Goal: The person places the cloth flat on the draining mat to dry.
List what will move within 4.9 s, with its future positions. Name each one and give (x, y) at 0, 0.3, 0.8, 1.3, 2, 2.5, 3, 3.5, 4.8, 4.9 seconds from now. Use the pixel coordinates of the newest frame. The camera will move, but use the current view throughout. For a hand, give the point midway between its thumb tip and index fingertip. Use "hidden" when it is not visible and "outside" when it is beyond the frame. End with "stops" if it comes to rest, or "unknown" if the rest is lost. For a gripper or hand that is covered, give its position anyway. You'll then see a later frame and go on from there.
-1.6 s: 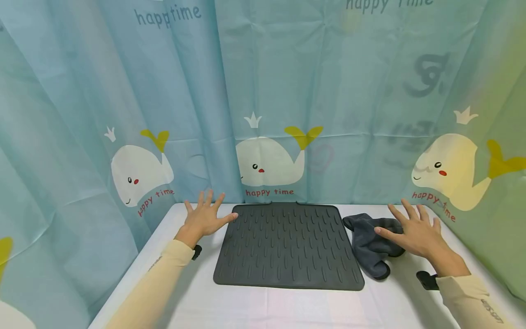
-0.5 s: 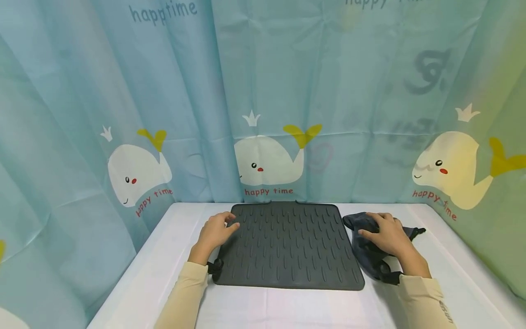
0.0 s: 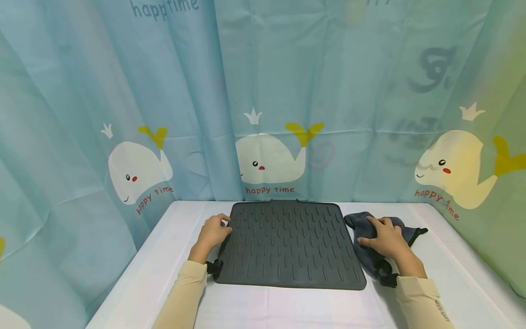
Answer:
dark gray cloth: (376, 239) (376, 239) (376, 238) (376, 239) (374, 238) (369, 234) (361, 228) (346, 222) (309, 229) (306, 229)
right hand: (365, 229) (368, 232) (370, 234) (372, 234) (375, 231) (373, 222) (368, 212) (355, 208) (315, 215) (312, 214)

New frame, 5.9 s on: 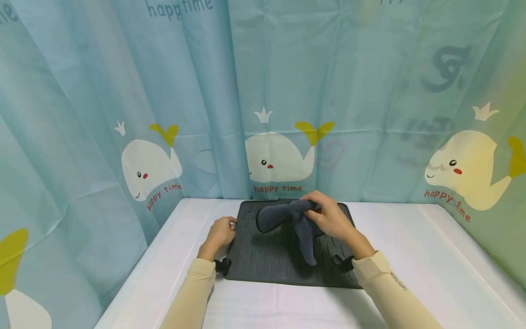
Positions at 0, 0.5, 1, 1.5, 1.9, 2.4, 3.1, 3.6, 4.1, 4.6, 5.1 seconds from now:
dark gray cloth: (298, 225) (295, 231) (294, 234) (295, 235) (295, 235) (296, 235) (296, 235) (295, 233) (296, 230) (297, 244) (297, 245)
left hand: (233, 227) (233, 227) (233, 227) (236, 226) (243, 226) (258, 241) (260, 233) (253, 222) (251, 229) (251, 253) (258, 243)
right hand: (300, 208) (299, 215) (297, 223) (301, 228) (314, 234) (321, 260) (321, 264) (335, 250) (346, 243) (346, 263) (343, 259)

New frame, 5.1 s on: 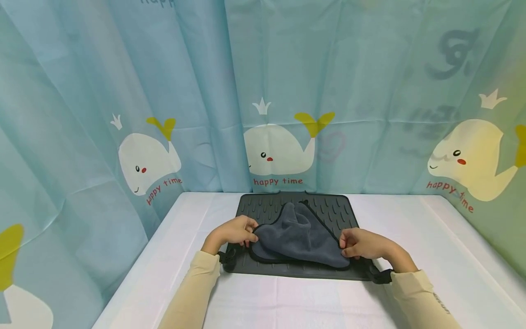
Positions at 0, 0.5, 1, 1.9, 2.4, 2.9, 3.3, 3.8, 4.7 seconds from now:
left hand: (258, 237) (255, 240) (258, 237) (249, 230) (252, 226) (264, 210) (267, 214) (271, 214) (258, 195)
right hand: (343, 253) (352, 258) (340, 245) (350, 242) (346, 243) (326, 217) (317, 211) (315, 215) (340, 199)

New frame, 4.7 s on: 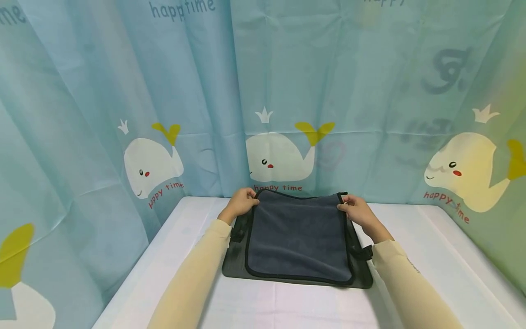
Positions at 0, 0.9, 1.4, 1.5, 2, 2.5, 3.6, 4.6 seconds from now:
left hand: (258, 201) (262, 206) (261, 205) (261, 206) (261, 209) (259, 220) (259, 244) (252, 251)
right hand: (338, 206) (332, 212) (331, 209) (330, 210) (332, 212) (337, 229) (344, 265) (347, 273)

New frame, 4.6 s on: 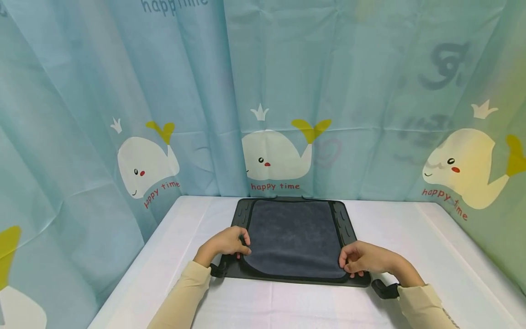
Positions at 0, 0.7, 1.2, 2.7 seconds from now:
left hand: (249, 251) (250, 260) (249, 261) (253, 240)
right hand: (345, 272) (346, 276) (344, 274) (337, 252)

